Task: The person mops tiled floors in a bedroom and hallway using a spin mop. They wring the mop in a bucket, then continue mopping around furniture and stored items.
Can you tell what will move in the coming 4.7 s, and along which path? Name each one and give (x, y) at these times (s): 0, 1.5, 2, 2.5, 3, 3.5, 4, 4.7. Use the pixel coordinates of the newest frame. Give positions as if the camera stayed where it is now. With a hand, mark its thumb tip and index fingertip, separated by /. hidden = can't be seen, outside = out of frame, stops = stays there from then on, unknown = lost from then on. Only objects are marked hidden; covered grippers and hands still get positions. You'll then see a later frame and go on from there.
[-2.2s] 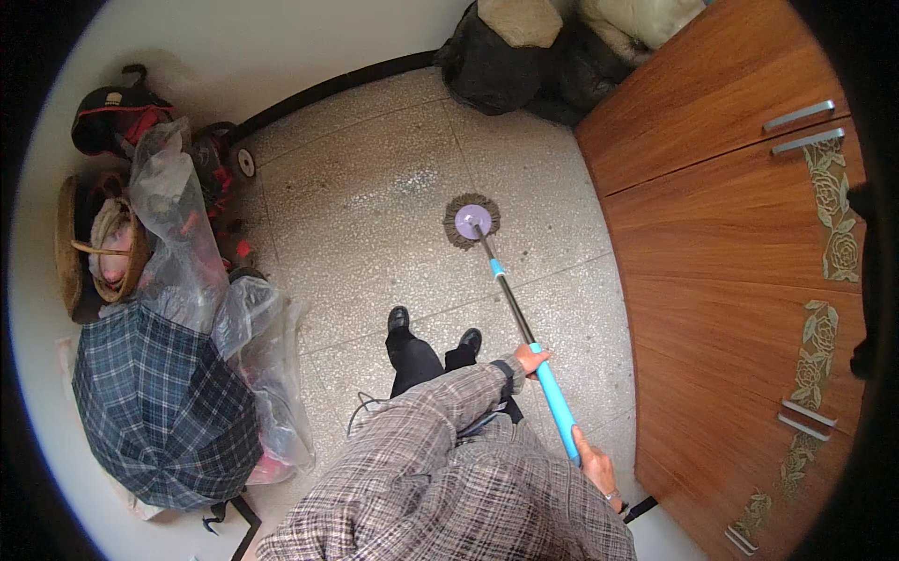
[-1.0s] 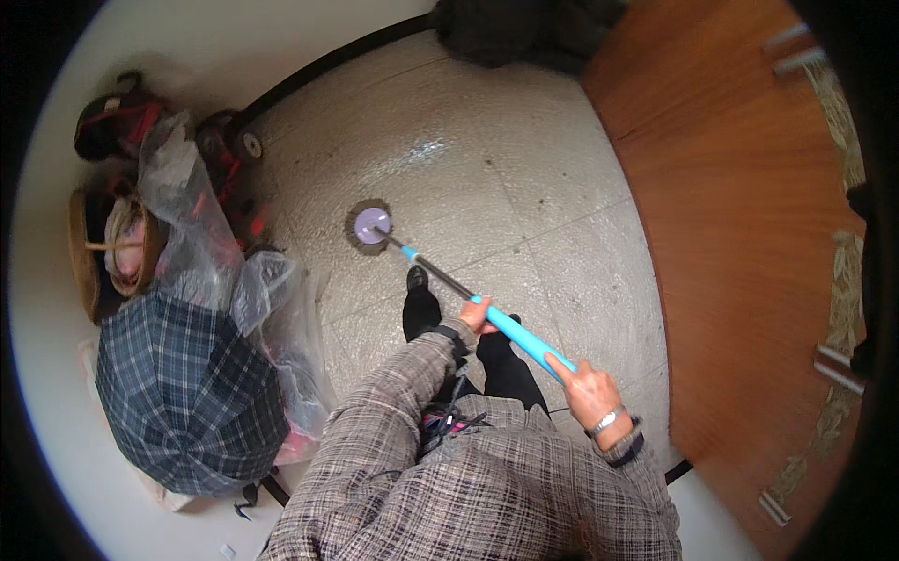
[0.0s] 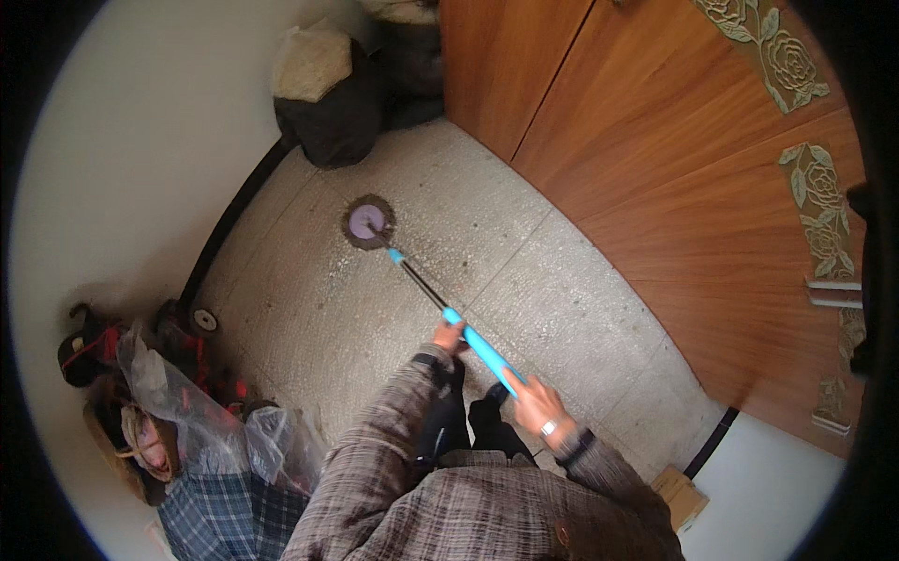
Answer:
spin mop with blue handle and purple head: (440, 306) (578, 404) (565, 308) (626, 456) (649, 420) (628, 300) (658, 424) (667, 472)
left hand: (466, 321)/(464, 326) (371, 463)/(373, 461) (353, 498)/(354, 491) (464, 464)/(463, 460) (429, 479)/(430, 476) (421, 480)/(418, 467) (515, 489)/(513, 477) (509, 500)/(510, 489)
right hand: (522, 399)/(509, 369) (611, 490)/(615, 467) (606, 369)/(601, 348) (642, 538)/(649, 523) (673, 503)/(679, 484) (648, 365)/(647, 342) (675, 490)/(681, 473) (687, 543)/(692, 529)

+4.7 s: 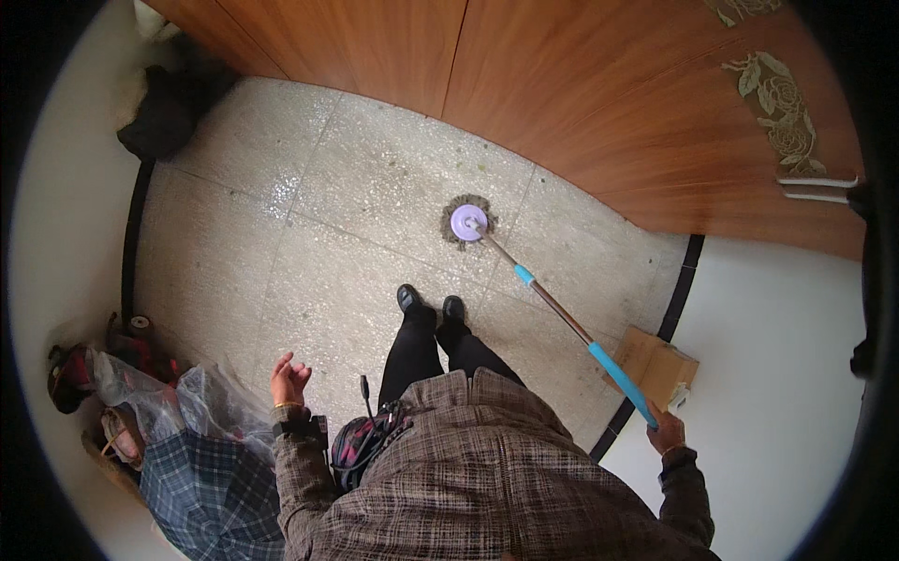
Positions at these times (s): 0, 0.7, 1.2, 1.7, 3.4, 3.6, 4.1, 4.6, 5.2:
spin mop with blue handle and purple head: (565, 317) (522, 226) (599, 386) (580, 313) (584, 364) (592, 371) (639, 420) (644, 417) (621, 385)
left hand: (287, 364)/(290, 353) (313, 354)/(317, 339) (608, 406)/(607, 398) (550, 381)/(558, 368) (569, 358)/(565, 363) (577, 365)/(573, 369) (629, 429)/(619, 434) (641, 431)/(634, 437) (620, 388)/(616, 396)
right hand: (650, 428)/(648, 403) (595, 306)/(586, 277) (626, 480)/(634, 457) (606, 419)/(610, 393) (633, 449)/(635, 428) (635, 447)/(638, 430) (623, 508)/(642, 487) (641, 520)/(656, 498) (652, 488)/(661, 465)

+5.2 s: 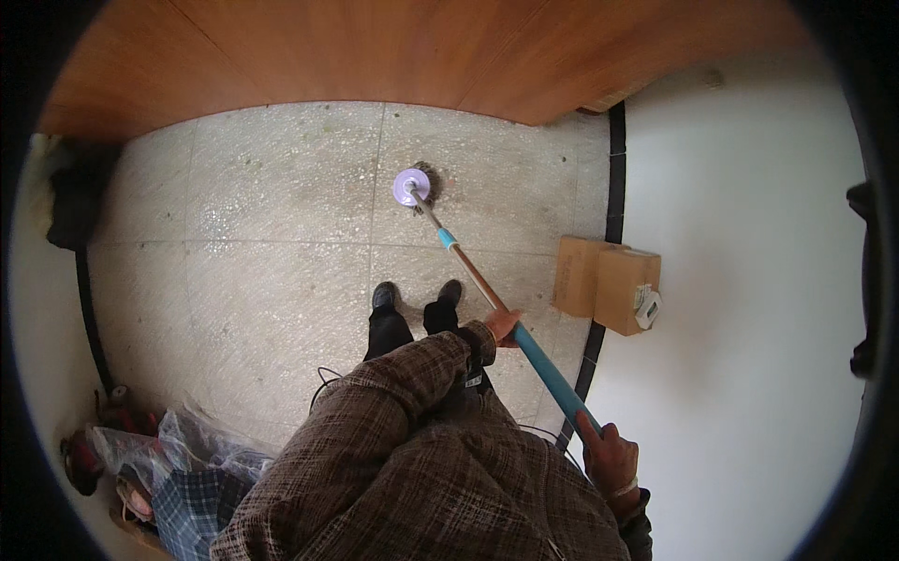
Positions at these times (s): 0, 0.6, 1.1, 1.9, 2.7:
spin mop with blue handle and purple head: (500, 307) (478, 302) (442, 279) (301, 287) (165, 282)
left hand: (519, 310)/(519, 323) (502, 321)/(488, 315) (464, 279)/(461, 291) (342, 275)/(352, 277) (243, 455)/(248, 449)
right hand: (585, 447)/(584, 414) (570, 435)/(565, 398) (551, 404)/(536, 363) (413, 337)/(375, 305) (224, 252)/(201, 243)

